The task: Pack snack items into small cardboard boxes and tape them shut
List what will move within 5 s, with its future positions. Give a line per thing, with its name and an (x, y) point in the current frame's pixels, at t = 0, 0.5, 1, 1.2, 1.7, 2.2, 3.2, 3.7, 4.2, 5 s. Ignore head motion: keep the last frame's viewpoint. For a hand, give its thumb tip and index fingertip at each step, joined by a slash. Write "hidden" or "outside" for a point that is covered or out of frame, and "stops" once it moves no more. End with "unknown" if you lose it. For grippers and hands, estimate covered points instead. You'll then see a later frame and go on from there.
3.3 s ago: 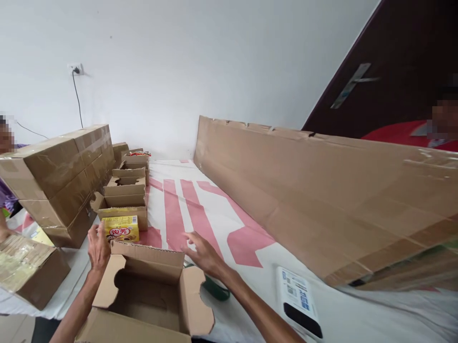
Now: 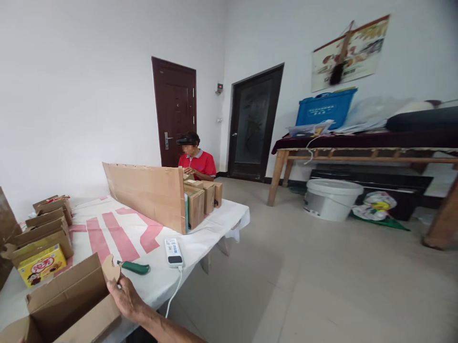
open cardboard box with notched flaps: (68, 307) (72, 317) (76, 326) (78, 330) (74, 310) (54, 292) (48, 261) (45, 271) stops
small cardboard box with tape: outside outside outside outside outside outside outside outside outside (62, 342)
green utility knife: (134, 268) (130, 267) (131, 268) (132, 275) (135, 283) (135, 279) (136, 274) (139, 277) (137, 279) (94, 289)
right hand: (107, 278)/(102, 280) (131, 278)/(130, 267) (138, 276)/(132, 269) (138, 282)/(132, 274) (140, 288)/(134, 279) (143, 283)/(136, 277) (142, 281)/(137, 273) (144, 282)/(141, 276) (142, 282)/(139, 277) (99, 297)/(98, 292)

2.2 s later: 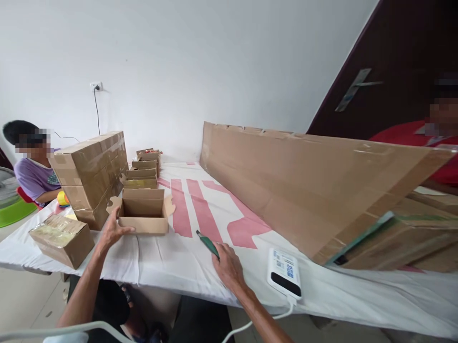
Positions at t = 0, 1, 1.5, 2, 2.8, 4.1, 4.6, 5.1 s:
open cardboard box with notched flaps: (143, 212) (141, 189) (138, 195) stops
small cardboard box with tape: (63, 240) (63, 240) (63, 240) (93, 242) (144, 246) stops
green utility knife: (209, 245) (212, 241) (213, 246) (211, 246) (173, 231) (174, 227) stops
left hand: (135, 227)/(121, 205) (145, 205)/(146, 207) (142, 236)/(144, 228) unknown
right hand: (217, 253)/(210, 243) (216, 250)/(212, 241) (217, 253)/(215, 245) (215, 251)/(212, 245) (176, 239)/(173, 233) (171, 232)/(169, 226) (172, 230)/(172, 226) (172, 231)/(172, 224)

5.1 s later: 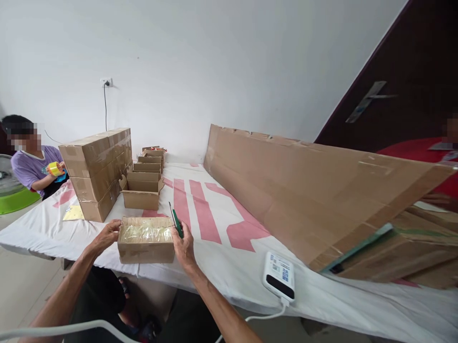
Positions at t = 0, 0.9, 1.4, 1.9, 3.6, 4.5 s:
green utility knife: (177, 222) (143, 219) (142, 222) (168, 222) (174, 222) hidden
left hand: (129, 235)/(130, 231) (129, 240)/(132, 233) (128, 237)/(128, 227) (129, 236)/(133, 233) (132, 237)/(141, 229) (133, 232)/(131, 214)
right hand: (173, 227)/(174, 220) (151, 221)/(145, 224) (144, 223)/(148, 227) (174, 219)/(175, 224) (179, 221)/(180, 226) (168, 236)/(165, 221)

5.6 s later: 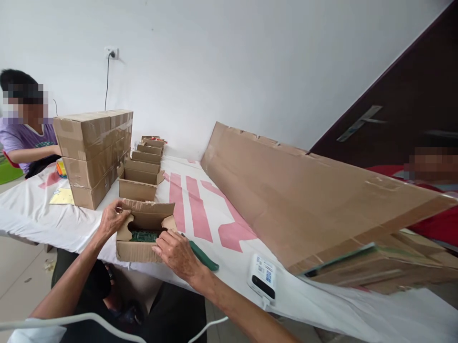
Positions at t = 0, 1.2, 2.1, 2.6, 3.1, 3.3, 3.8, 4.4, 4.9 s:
green and white drink carton: (145, 236) (146, 225) (147, 201) (147, 189) (147, 188) (147, 189) (147, 189) (149, 188) (128, 176)
right hand: (154, 245)/(157, 248) (161, 232)/(157, 226) (152, 211)/(146, 208) (146, 200)/(143, 192) (147, 200)/(142, 191) (147, 200)/(142, 192) (146, 199)/(142, 192) (148, 200)/(143, 190) (163, 215)/(167, 196)

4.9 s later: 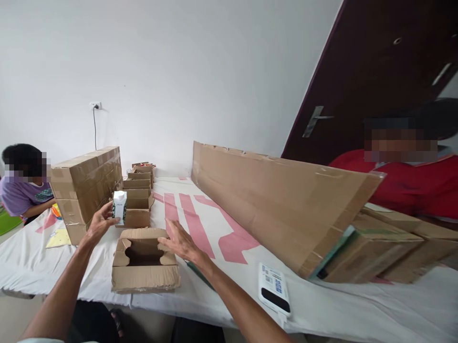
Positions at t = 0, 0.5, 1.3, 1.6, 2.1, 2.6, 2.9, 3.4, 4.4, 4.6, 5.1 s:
small cardboard box with tape: (145, 260) (145, 260) (145, 260) (145, 260) (145, 260) (145, 260) (146, 265) (146, 270) (133, 257) (126, 253) (153, 264)
green utility knife: (198, 272) (198, 272) (201, 268) (201, 269) (200, 268) (199, 270) (198, 271) (198, 275) (207, 288) stops
green and white drink carton: (119, 208) (133, 230) (141, 226) (142, 225) (141, 225) (130, 231) stops
left hand: (120, 219)/(118, 203) (128, 236)/(131, 231) (134, 230)/(139, 224) (135, 229)/(141, 223) (135, 230)/(142, 223) (122, 245)/(125, 239) (139, 289)/(137, 270) (128, 293)/(136, 278) (108, 271)/(118, 258) (100, 265)/(104, 258) (140, 281)/(153, 267)
right hand: (158, 241)/(160, 222) (167, 251)/(165, 235) (203, 277)/(199, 265) (206, 277)/(201, 266) (204, 275)/(202, 270) (202, 275)/(202, 276) (201, 275)/(203, 277) (201, 278)/(204, 280) (169, 257)/(164, 252) (163, 263)/(160, 254) (173, 294)/(161, 264)

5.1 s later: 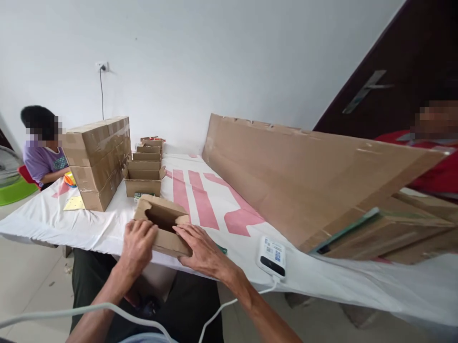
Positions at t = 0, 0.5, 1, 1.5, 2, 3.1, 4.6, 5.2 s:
small cardboard box with tape: (162, 227) (173, 230) (172, 232) (171, 232) (171, 233) (161, 212) stops
small blue and white sticker: hidden (162, 219) (155, 227) (156, 228) (155, 226) (154, 236) (158, 240) (157, 241)
left hand: (150, 239)/(162, 229) (157, 240)/(164, 235) (158, 234)/(155, 222) (153, 232)/(156, 230) (150, 229)/(155, 233) (144, 243)/(154, 243) (163, 240)/(159, 247) (159, 241)/(159, 247)
right hand: (179, 251)/(169, 227) (195, 246)/(193, 235) (199, 252)/(193, 243) (198, 253)/(193, 245) unknown

